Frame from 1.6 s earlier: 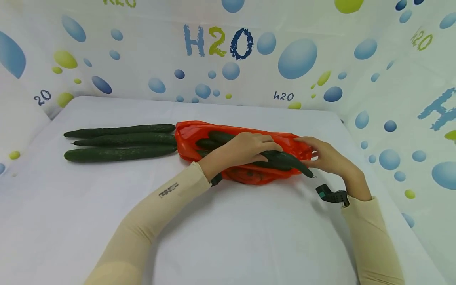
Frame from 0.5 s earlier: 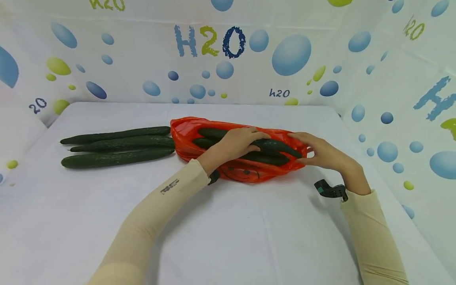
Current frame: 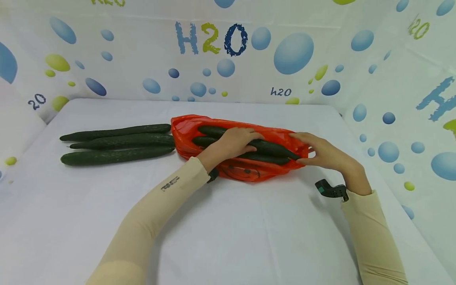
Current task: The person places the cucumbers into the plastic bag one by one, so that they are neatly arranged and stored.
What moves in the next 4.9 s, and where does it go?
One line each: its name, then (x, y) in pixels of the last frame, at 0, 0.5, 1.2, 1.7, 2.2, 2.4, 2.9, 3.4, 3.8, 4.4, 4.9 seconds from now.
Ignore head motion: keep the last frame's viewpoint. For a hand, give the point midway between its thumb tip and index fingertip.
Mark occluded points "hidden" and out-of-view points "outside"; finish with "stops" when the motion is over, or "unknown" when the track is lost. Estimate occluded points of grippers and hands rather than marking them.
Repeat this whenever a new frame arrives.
left hand: (255, 144) (243, 144) (232, 143) (219, 146) (208, 147) (203, 147) (183, 150) (160, 147) (149, 148) (132, 154) (128, 155)

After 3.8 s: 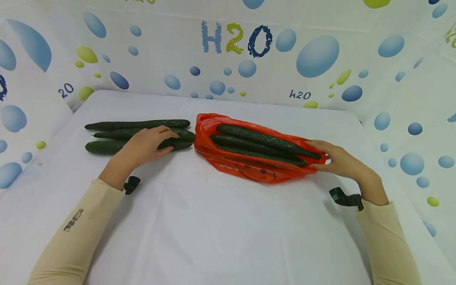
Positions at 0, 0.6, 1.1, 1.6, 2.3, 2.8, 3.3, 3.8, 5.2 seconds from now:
thick dark green cucumber: (139, 146) (140, 146) (139, 146) (141, 146) (142, 144) (147, 141) (157, 139) (183, 133) (266, 135)
left hand: (169, 144) (152, 148) (149, 149) (151, 149) (152, 147) (155, 145) (167, 144) (192, 140) (268, 141)

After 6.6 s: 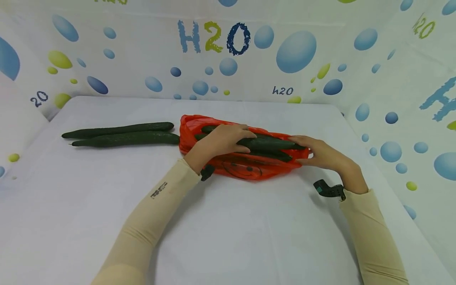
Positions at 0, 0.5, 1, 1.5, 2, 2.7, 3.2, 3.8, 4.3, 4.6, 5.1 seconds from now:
left hand: (247, 146) (243, 149) (238, 147) (229, 146) (217, 143) (189, 134) (166, 135) (147, 137) (138, 139) stops

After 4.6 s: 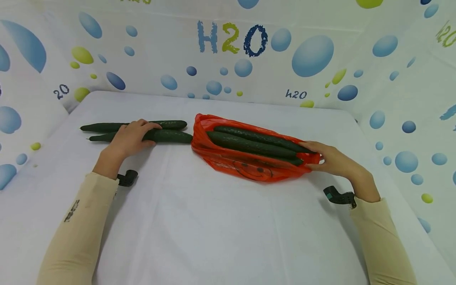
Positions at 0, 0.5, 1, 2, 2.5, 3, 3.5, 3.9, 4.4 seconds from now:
curved dark green cucumber: (141, 136) (141, 135) (141, 131) (147, 119) (161, 112) (179, 109) (203, 106) (226, 111) (249, 120)
left hand: (153, 136) (152, 133) (152, 129) (156, 117) (169, 112) (187, 109) (211, 106) (233, 112) (255, 122)

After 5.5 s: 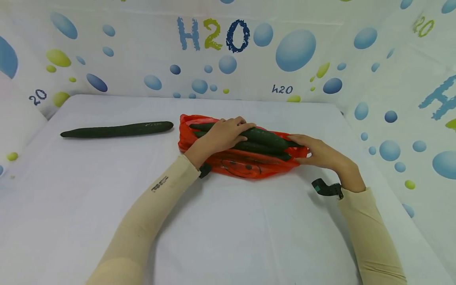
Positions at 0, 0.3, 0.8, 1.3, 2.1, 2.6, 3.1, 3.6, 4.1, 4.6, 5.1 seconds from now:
left hand: (246, 132) (245, 133) (241, 132) (228, 132) (202, 130) (181, 124) (157, 122) (136, 128) (127, 130) (127, 134) (129, 129)

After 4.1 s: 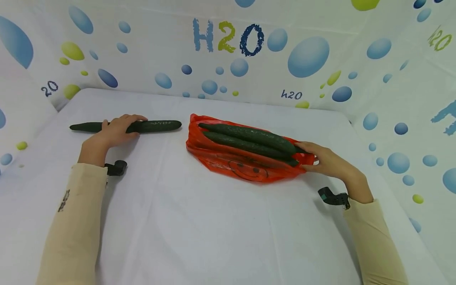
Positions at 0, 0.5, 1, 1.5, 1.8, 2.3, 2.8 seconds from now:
slender dark green cucumber: (126, 127) (124, 130) (128, 126) (137, 119) (144, 117) (165, 114) (188, 117)
left hand: (137, 127) (136, 132) (139, 126) (148, 119) (155, 118) (173, 115) (194, 119)

